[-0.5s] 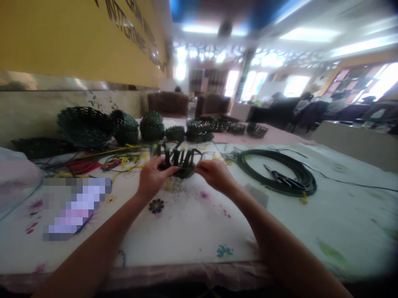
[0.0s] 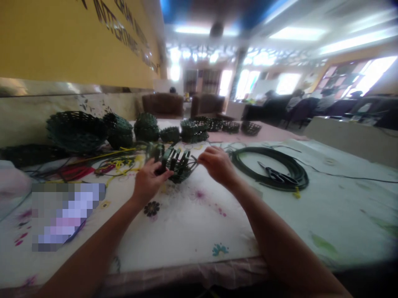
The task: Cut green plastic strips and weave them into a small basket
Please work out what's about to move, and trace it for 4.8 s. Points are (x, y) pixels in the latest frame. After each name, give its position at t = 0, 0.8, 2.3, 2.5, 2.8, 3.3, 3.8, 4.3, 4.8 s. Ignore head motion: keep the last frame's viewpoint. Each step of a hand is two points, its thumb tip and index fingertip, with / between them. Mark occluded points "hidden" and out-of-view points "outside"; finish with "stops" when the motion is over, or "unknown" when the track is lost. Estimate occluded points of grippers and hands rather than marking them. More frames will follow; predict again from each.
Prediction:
partly woven green plastic basket: (177, 166) (184, 168) (171, 160) (174, 163) (174, 163) (175, 159) (172, 158) (175, 156) (173, 160)
left hand: (172, 171)/(167, 173) (179, 181)/(172, 179) (164, 166)/(160, 165) unknown
right hand: (197, 159)/(200, 163) (202, 168)/(199, 172) (189, 173)/(187, 175) (179, 181)/(180, 166) (179, 179)/(183, 170) (181, 175)/(185, 169) (181, 174)/(184, 168) (181, 172)/(184, 166) (179, 175)/(178, 171)

